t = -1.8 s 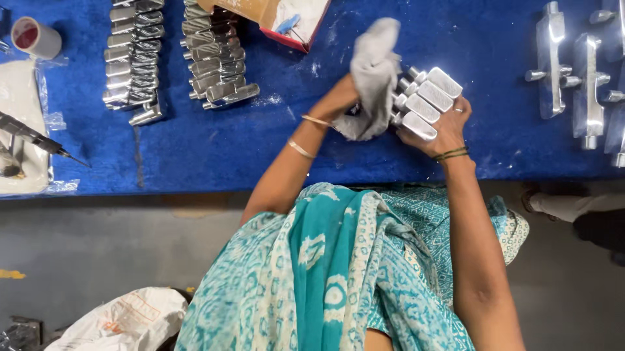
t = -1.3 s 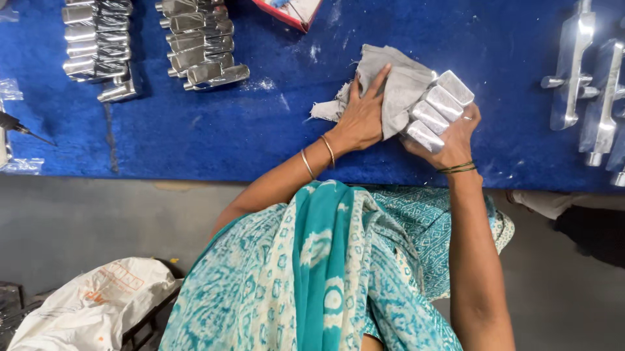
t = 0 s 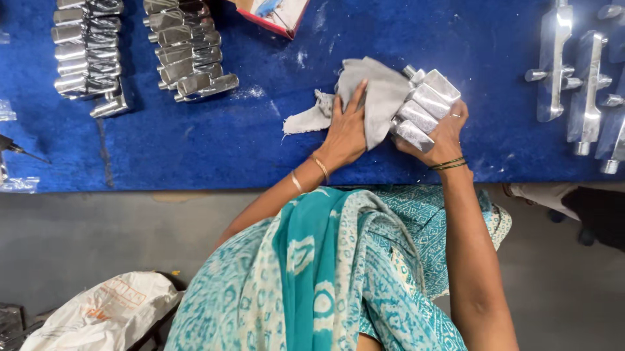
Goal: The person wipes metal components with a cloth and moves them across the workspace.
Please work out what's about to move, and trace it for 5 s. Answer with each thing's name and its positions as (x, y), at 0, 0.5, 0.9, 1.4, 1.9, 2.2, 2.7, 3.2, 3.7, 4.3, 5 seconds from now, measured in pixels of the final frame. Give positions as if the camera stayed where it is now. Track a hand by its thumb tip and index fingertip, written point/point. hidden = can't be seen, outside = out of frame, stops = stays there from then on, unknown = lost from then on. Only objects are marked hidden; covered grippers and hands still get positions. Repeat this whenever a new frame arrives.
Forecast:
grey wiping cloth: (371, 96) (413, 61) (374, 122) (361, 81) (367, 70) (363, 77) (339, 77) (335, 126) (402, 144) (445, 80) (358, 48)
short chrome tap: (412, 135) (420, 141) (432, 131) (432, 131) (432, 131) (432, 131) (432, 131) (406, 137) (441, 172) (462, 127) (454, 127)
short chrome tap: (419, 116) (421, 117) (441, 115) (441, 115) (441, 115) (441, 115) (441, 115) (441, 115) (441, 115) (408, 60) (377, 8)
short chrome tap: (430, 100) (433, 95) (442, 107) (446, 118) (449, 114) (446, 108) (442, 108) (443, 110) (487, 128) (483, 117) (473, 120)
short chrome tap: (439, 86) (443, 81) (459, 100) (465, 110) (469, 105) (465, 98) (464, 96) (462, 97) (511, 119) (503, 108) (490, 109)
left hand: (377, 129)/(386, 103) (423, 62)/(423, 54) (387, 120)/(383, 114) (371, 89)/(371, 69) (374, 72)/(373, 55) (366, 71)/(366, 56) (351, 73)/(345, 64) (358, 141)/(364, 135) (400, 153)/(405, 149) (455, 66)/(460, 58) (375, 52)/(376, 41)
right hand: (403, 127)/(412, 104) (408, 146)/(415, 105) (465, 120)/(499, 72) (409, 145)/(492, 128) (411, 137)/(489, 122) (410, 134)/(492, 115) (414, 127)/(489, 106) (438, 126)/(481, 102) (488, 148)/(528, 125) (448, 152)/(530, 118) (450, 148)/(515, 119)

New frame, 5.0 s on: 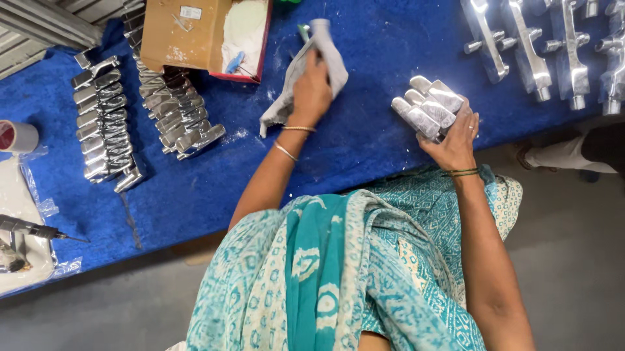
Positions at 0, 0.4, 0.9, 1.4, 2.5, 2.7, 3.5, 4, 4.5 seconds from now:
grey wiping cloth: (312, 73) (389, 90) (410, 73) (408, 75) (396, 97) (414, 73) (380, 114) (390, 87) (356, 108)
short chrome tap: (416, 118) (422, 128) (418, 132) (419, 130) (416, 138) (416, 135) (420, 137) (420, 131) (409, 126)
short chrome tap: (308, 37) (303, 58) stops
short chrome tap: (431, 108) (434, 116) (432, 119) (433, 117) (428, 125) (430, 122) (432, 123) (431, 118) (421, 114)
short chrome tap: (441, 95) (444, 103) (443, 106) (443, 102) (437, 110) (439, 107) (439, 108) (441, 104) (432, 101)
left hand: (327, 73)/(326, 64) (411, 117)/(406, 87) (430, 93)/(434, 67) (420, 101)/(425, 77) (406, 128)/(418, 106) (431, 92)/(437, 65) (392, 146)/(400, 126) (412, 99)/(411, 73) (359, 118)/(358, 92)
right hand: (418, 137)/(466, 98) (417, 140)/(461, 102) (416, 145)/(461, 105) (416, 147)/(461, 106) (413, 156)/(453, 111) (413, 149)/(457, 108) (416, 149)/(456, 110) (414, 147)/(459, 107) (411, 143)/(448, 126)

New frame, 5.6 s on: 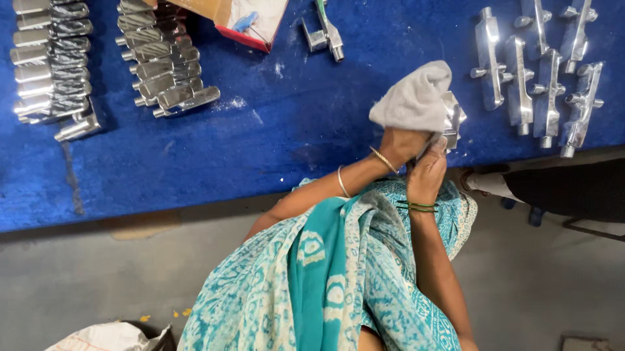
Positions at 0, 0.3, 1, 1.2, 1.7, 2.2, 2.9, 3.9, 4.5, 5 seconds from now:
grey wiping cloth: (415, 99) (425, 90) (392, 101) (363, 93) (365, 96) (363, 98) (400, 109) (414, 94) (411, 107) (404, 114)
short chrome tap: hidden hidden (436, 115) (436, 115) (436, 115) (436, 115) (413, 105) (420, 147) (423, 151) (461, 152)
short chrome tap: (448, 122) (447, 127) (450, 131) (494, 111) (485, 101) stops
left hand: (438, 118)/(436, 102) (435, 102)/(436, 91) (399, 86)/(403, 85) (377, 85)/(378, 86) (382, 92)/(379, 87) (371, 87)/(376, 92) (419, 120)/(425, 124) (430, 108)/(433, 114) (436, 128)/(439, 134) (426, 108)/(425, 114)
right hand: (443, 138)/(417, 148) (457, 141)/(426, 139) (432, 162)/(445, 147) (474, 137)/(498, 128) (472, 122)/(508, 117) (478, 129)/(493, 142) (411, 151)/(414, 146) (410, 175)/(406, 188) (415, 167)/(401, 162) (451, 170)/(471, 156)

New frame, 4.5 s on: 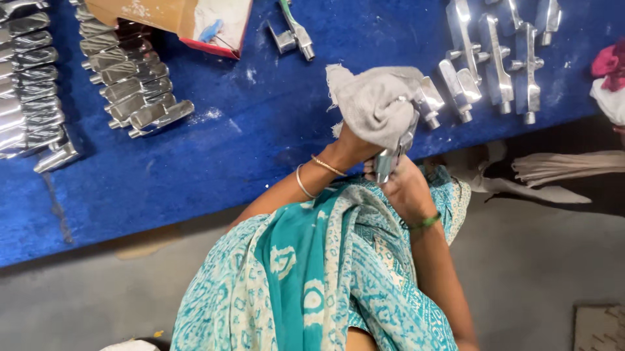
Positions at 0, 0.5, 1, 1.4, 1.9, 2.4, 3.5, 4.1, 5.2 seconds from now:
grey wiping cloth: (379, 102) (375, 108) (334, 82) (329, 64) (330, 33) (334, 45) (330, 49) (400, 69) (406, 86)
short chrome tap: (395, 144) (433, 141) (446, 106) (440, 96) (470, 20) outside hidden hidden hidden
short chrome tap: (428, 98) (428, 98) (428, 98) (428, 98) (428, 98) (428, 98) (419, 90) (427, 77) (443, 107)
short chrome tap: (459, 89) (459, 89) (459, 89) (449, 80) (470, 4) outside hidden hidden hidden
left hand: (406, 120)/(410, 126) (396, 100)/(396, 106) (347, 75)/(348, 81) (348, 65)/(346, 77) (348, 27)/(342, 29) (353, 38)/(349, 31) (349, 43)/(346, 41) (426, 93)/(427, 90) (427, 106)/(429, 106)
right hand: (393, 160)/(379, 156) (429, 158)/(447, 142) (446, 125)/(464, 107) (436, 116)/(466, 83) (475, 51)/(492, 4) outside (411, 112)/(430, 97) (444, 88)/(410, 95) (463, 122)/(428, 132)

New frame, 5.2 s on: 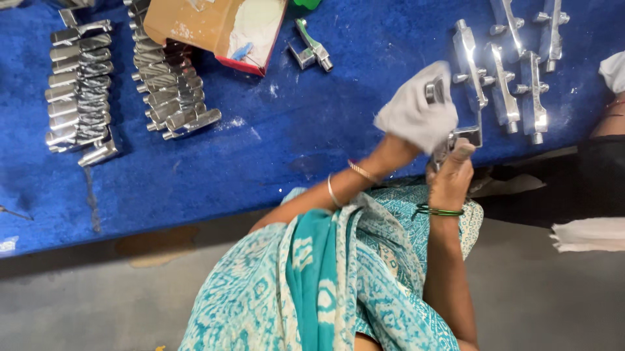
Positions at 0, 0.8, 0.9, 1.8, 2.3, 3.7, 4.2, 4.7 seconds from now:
grey wiping cloth: (418, 110) (412, 99) (410, 97) (358, 68) (357, 75) (375, 90) (442, 128) (445, 116)
short chrome tap: (452, 132) (448, 139) (440, 142) (466, 3) outside outside hidden hidden
long chrome mixer tap: hidden hidden hidden hidden hidden (427, 121) (432, 135) (435, 136)
left hand: (437, 130)/(439, 130) (433, 120)/(436, 123) (424, 108)/(428, 110) (375, 59)/(370, 60) (377, 71)/(372, 65) (394, 79)/(388, 73) (447, 165)/(456, 134) (446, 146)/(455, 119)
right hand: (471, 148)/(437, 155) (429, 147)/(421, 169) (424, 153)/(419, 171) (483, 12)/(486, 5) outside (428, 163)/(433, 170) (427, 175)/(438, 180) (428, 176)/(441, 183)

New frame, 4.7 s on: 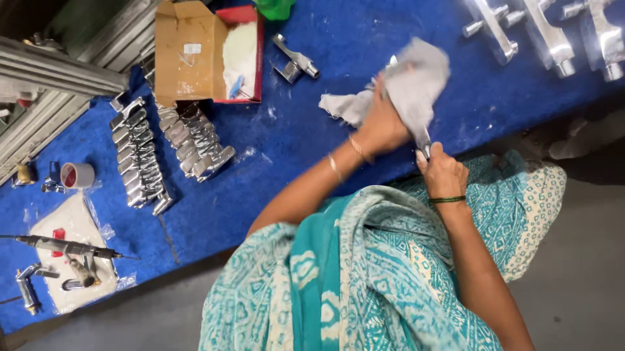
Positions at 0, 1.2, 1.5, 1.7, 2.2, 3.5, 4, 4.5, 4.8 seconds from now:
grey wiping cloth: (412, 86) (413, 102) (391, 40) (385, 44) (398, 77) (399, 93) (391, 74) (386, 56) (330, 65)
long chrome mixer tap: (412, 109) (408, 108) (410, 97) (407, 91) (405, 110) (400, 109) (407, 115) (402, 105) (392, 97)
left hand: (424, 117)/(426, 85) (425, 135)/(429, 98) (409, 65)/(399, 29) (401, 60)/(391, 33) (401, 107)/(403, 79) (413, 131)/(412, 98) (408, 111)/(403, 78) (397, 73)/(392, 48) (333, 80)/(339, 65)
right hand: (417, 153)/(435, 155) (413, 154)/(428, 152) (418, 142)/(421, 150) (439, 121)/(424, 143) (410, 144)/(429, 145) (409, 155)/(426, 151) (408, 149)/(425, 152) (405, 149)/(424, 150) (396, 133)/(411, 119)

